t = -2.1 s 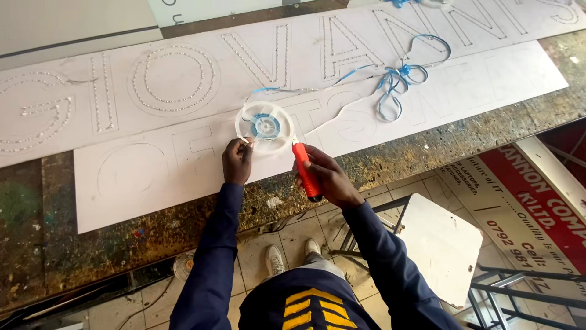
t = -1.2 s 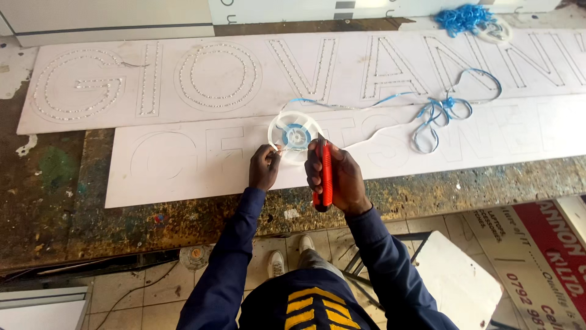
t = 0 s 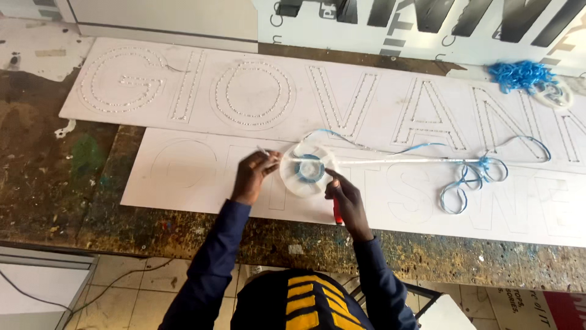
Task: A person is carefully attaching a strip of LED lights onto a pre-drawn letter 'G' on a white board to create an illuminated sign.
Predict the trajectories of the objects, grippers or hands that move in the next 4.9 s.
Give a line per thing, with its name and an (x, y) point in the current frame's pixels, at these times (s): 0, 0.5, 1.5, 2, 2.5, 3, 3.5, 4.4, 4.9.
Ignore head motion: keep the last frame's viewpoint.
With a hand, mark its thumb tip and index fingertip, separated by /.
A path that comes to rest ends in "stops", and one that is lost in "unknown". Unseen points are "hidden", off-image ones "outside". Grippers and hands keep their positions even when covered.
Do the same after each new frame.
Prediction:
red utility knife: (337, 205) (316, 164) (289, 128) stops
white plastic reel: (309, 170) (302, 168) (302, 168) (293, 178) (260, 198) (255, 194) (208, 176) stops
white LED strip with blue backing: (421, 160) (379, 165) (372, 169) (355, 171) (339, 185) (333, 186) (284, 179) (262, 162) (260, 162)
left hand: (273, 156)/(273, 158) (231, 152)/(232, 144) (251, 170)/(253, 165) (232, 172)/(237, 174) (237, 176)/(243, 174) (218, 167)/(224, 164) (190, 150)/(195, 146) (204, 152)/(209, 151) (216, 170)/(222, 176)
right hand: (335, 179)/(326, 171) (318, 144)/(305, 132) (270, 161)/(268, 145) (267, 163)/(269, 155) (247, 174)/(244, 169) (265, 186)/(270, 176) (257, 166)/(258, 153) (227, 164)/(226, 154) (219, 167)/(218, 159)

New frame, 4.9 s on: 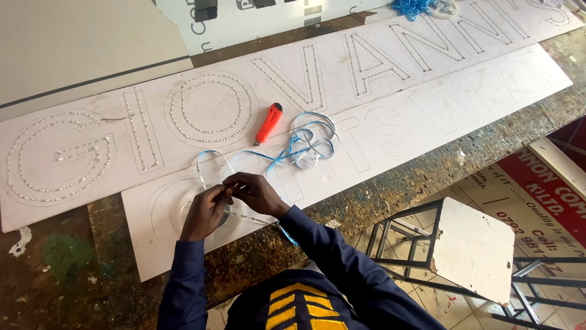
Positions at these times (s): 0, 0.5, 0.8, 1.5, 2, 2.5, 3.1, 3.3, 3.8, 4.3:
white plastic reel: (212, 211) (212, 211) (212, 211) (212, 211) (212, 211) (212, 211) (212, 211) (212, 211) (186, 198) (212, 172)
white LED strip with blue backing: (266, 165) (268, 166) (268, 162) (262, 161) (266, 159) (263, 173) (244, 157) (242, 154) (244, 156) (222, 157)
left hand: (229, 192)/(236, 195) (224, 191)/(231, 191) (219, 192)/(226, 191) (198, 206)/(199, 199) (210, 204)/(214, 200) (204, 209)/(206, 202) (177, 198)/(177, 191) (183, 196)/(184, 193) (186, 201)/(188, 198) (149, 187)/(151, 186)
right hand: (228, 189)/(223, 182) (226, 191)/(226, 186) (226, 189)/(226, 187) (242, 207)/(233, 192) (264, 202)/(258, 190) (264, 165)/(250, 164) (258, 171)/(253, 153) (234, 230)/(219, 201) (229, 233)/(216, 212) (242, 158)/(229, 153)

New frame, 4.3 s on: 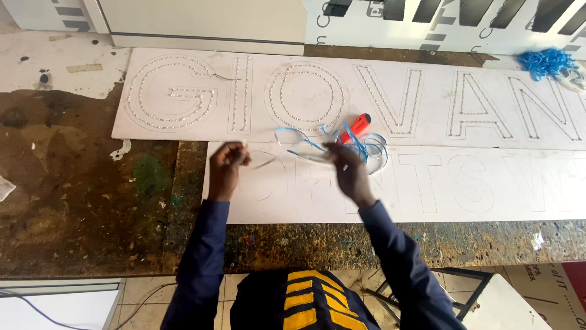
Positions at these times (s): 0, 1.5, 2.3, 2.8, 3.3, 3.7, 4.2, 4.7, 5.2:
white plastic reel: (320, 159) (352, 72) stops
white LED strip with blue backing: (313, 147) (310, 130) (307, 137) (306, 136) (316, 131) (314, 129) (309, 133) stops
left hand: (245, 148)/(246, 147) (258, 148)/(264, 143) (271, 180)/(273, 179) (269, 179)/(273, 177) (272, 179)/(274, 176) (271, 179)/(274, 178) (270, 165)/(273, 165) (275, 167)/(276, 168) (275, 169)/(276, 168)
right hand: (331, 155)/(322, 145) (323, 141)/(319, 131) (278, 184)/(274, 179) (286, 177)/(282, 171) (334, 162)/(332, 150) (305, 181)/(301, 171) (290, 183)/(283, 178) (289, 181)/(283, 179) (280, 182)/(278, 174)

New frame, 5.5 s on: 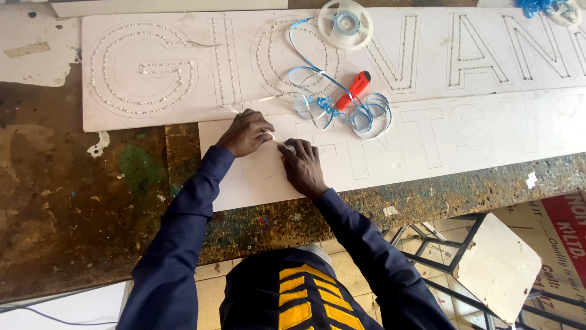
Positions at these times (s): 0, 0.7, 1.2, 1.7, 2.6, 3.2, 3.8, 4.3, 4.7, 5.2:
left hand: (272, 137)/(271, 133) (267, 126)/(269, 126) (265, 127)/(268, 125) (264, 129)/(267, 126) (255, 125)/(248, 125) (251, 127)/(243, 130) (260, 124)/(249, 124) (256, 128)/(246, 129) stops
right hand: (282, 158)/(279, 147) (271, 161)/(277, 141) (266, 160)/(274, 135) (264, 157)/(273, 134) (264, 155)/(270, 134) (265, 153)/(272, 128) (277, 149)/(274, 141) (277, 148)/(275, 143) (270, 158)/(275, 140) (269, 157)/(272, 137)

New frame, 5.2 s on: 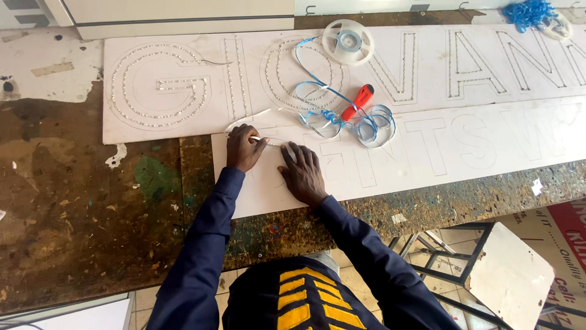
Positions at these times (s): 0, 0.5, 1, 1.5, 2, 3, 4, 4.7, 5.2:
white LED strip with blue backing: (305, 115) (303, 115) (303, 115) (301, 117) (300, 119) (296, 120) (294, 121) stops
left hand: (267, 140)/(256, 140) (266, 141)/(257, 141) (266, 141)/(257, 141) (252, 140)/(248, 142) (250, 143)/(247, 144) (248, 148)/(247, 146) (244, 153)/(241, 152) stops
right hand: (278, 167)/(281, 147) (275, 170)/(279, 147) (271, 167)/(275, 144) (266, 167)/(276, 144) (263, 164)/(269, 144) (263, 162)/(263, 141) (262, 161)/(258, 142) (263, 168)/(266, 142) (258, 172)/(261, 149)

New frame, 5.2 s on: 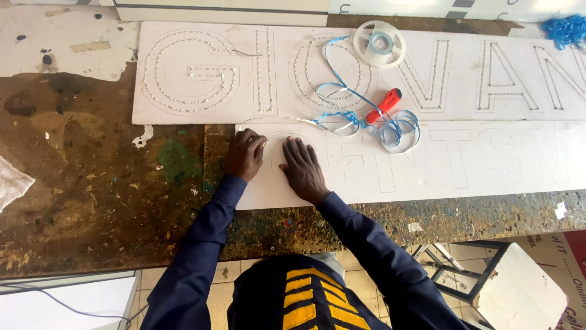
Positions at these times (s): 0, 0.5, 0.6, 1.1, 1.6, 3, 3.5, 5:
white LED strip with blue backing: (317, 119) (317, 119) (317, 119) (317, 119) (318, 119) (316, 122) (319, 122) (330, 142)
left hand: (263, 143)/(265, 143) (262, 144)/(264, 144) (261, 145)/(264, 144) (260, 147)/(264, 145) (262, 150)/(266, 149) (246, 151)/(256, 147) (250, 149)/(246, 134) (257, 146)/(259, 146)
right hand: (278, 166)/(283, 143) (278, 166)/(280, 141) (278, 165)/(279, 141) (278, 162)/(280, 134) (282, 158)/(280, 137) (284, 163)/(269, 146) (282, 161)/(270, 145) (294, 150)/(276, 139)

